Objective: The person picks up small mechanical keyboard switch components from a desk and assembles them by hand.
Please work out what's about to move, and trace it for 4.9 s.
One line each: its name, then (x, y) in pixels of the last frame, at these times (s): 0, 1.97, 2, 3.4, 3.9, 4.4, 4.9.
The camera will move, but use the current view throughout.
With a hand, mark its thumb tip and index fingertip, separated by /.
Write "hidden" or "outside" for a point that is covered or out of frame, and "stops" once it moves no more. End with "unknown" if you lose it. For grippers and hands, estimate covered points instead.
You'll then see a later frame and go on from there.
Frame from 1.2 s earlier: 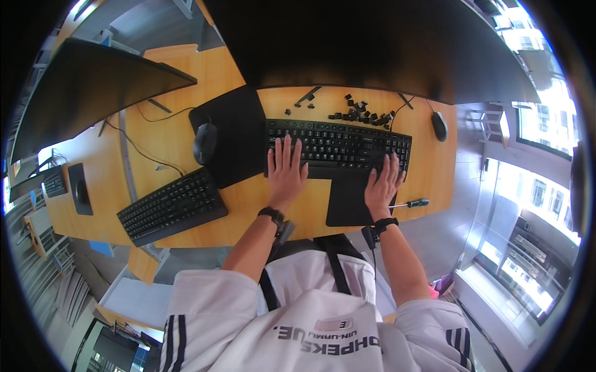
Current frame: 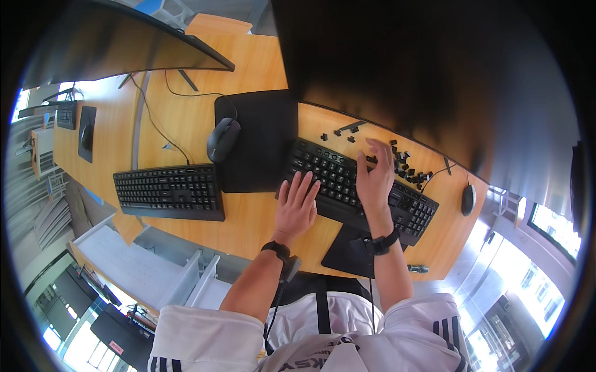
small black keycap: (354, 129) outside outside (275, 306) (338, 217) (329, 160) (327, 153)
left hand: (313, 201)/(319, 182) outside outside (274, 309)/(274, 298) (327, 219)/(331, 212) (322, 163)/(323, 156) (317, 153)/(316, 141)
right hand: (365, 148)/(370, 140) outside outside (286, 303)/(285, 295) (340, 223)/(345, 214) (336, 165)/(337, 161) (332, 159)/(333, 157)

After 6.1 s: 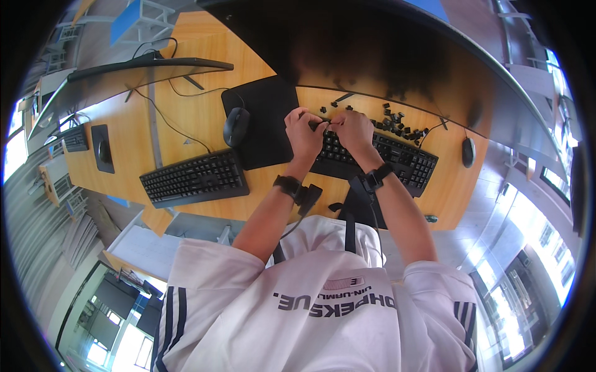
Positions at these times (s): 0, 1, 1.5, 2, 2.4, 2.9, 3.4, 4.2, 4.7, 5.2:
small black keycap: (323, 110) (313, 153) (296, 252) (282, 277) (278, 252) (302, 163) (308, 121) stops
left hand: (324, 123)/(320, 122) (307, 147)/(312, 139) (290, 246)/(296, 234) (276, 278)/(280, 269) (272, 249)/(280, 241) (299, 166)/(302, 158) (304, 123)/(303, 121) (302, 125)/(301, 123) (306, 119)/(305, 122) (308, 118)/(306, 124)
right hand: (333, 126)/(338, 127) (312, 158)/(314, 147) (301, 260)/(303, 254) (288, 279)/(287, 278) (283, 261)/(284, 254) (309, 167)/(309, 160) (313, 124)/(314, 122) (316, 128)/(318, 124) (314, 120)/(315, 121) (314, 117)/(316, 119)

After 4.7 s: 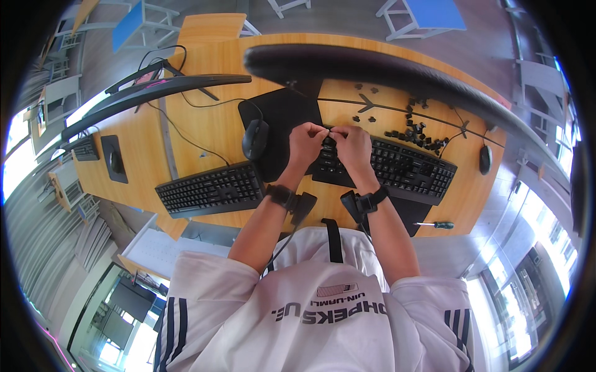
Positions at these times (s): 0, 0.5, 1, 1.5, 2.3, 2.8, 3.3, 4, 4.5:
small black keycap: (372, 119) (372, 119) (372, 119) (372, 119) (368, 120) (337, 167) (320, 346) (347, 211) (345, 139)
left hand: (326, 129)/(325, 132) (328, 128)/(326, 134) (327, 125)/(325, 135) (329, 125)/(324, 137) (326, 135)/(319, 140) (312, 178)/(322, 182) (324, 316)/(333, 310) (342, 197)/(341, 194) (337, 138)/(337, 135)
right hand: (335, 131)/(336, 131) (334, 127)/(336, 129) (334, 134)/(334, 131) (340, 139)/(337, 133) (367, 121)/(365, 115) (343, 176)/(344, 161) (329, 323)/(328, 318) (350, 203)/(351, 196) (349, 141)/(347, 138)

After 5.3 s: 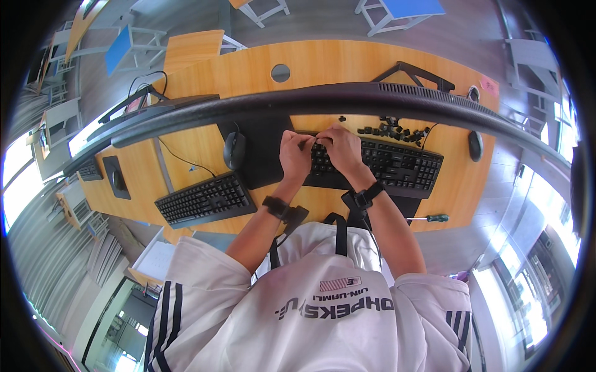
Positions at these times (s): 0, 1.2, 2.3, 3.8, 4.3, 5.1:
small black keycap: (342, 119) (348, 119) (321, 307) (330, 140) stops
left hand: (311, 138)/(311, 139) (305, 143)/(303, 143) (321, 286)/(321, 286) (326, 137)/(323, 140) (328, 135)/(321, 139) (328, 137)/(325, 135)
right hand: (323, 137)/(322, 139) (346, 120)/(345, 114) (328, 290)/(328, 283) (336, 138)/(337, 138) (337, 139)/(338, 137) (341, 141)/(341, 138)

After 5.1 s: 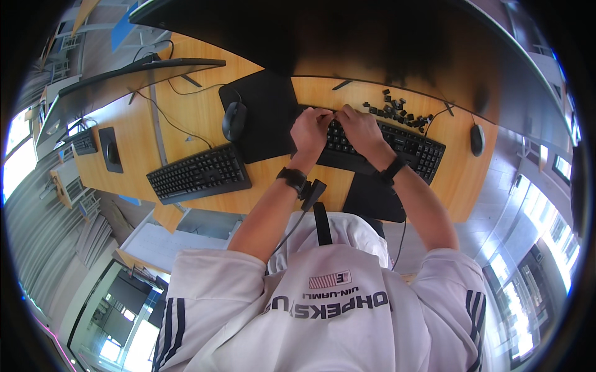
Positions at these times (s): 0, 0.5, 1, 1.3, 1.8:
small black keycap: (366, 104) (364, 101) (361, 99) (352, 217) (340, 305)
left hand: (332, 114)/(329, 113) (330, 115)/(324, 112) (319, 139)/(312, 132) (345, 221)/(351, 205) (338, 293)/(348, 293)
right hand: (344, 121)/(344, 117) (364, 108)/(365, 108) (361, 107)/(361, 103) (358, 216)/(347, 212) (350, 308)/(336, 294)

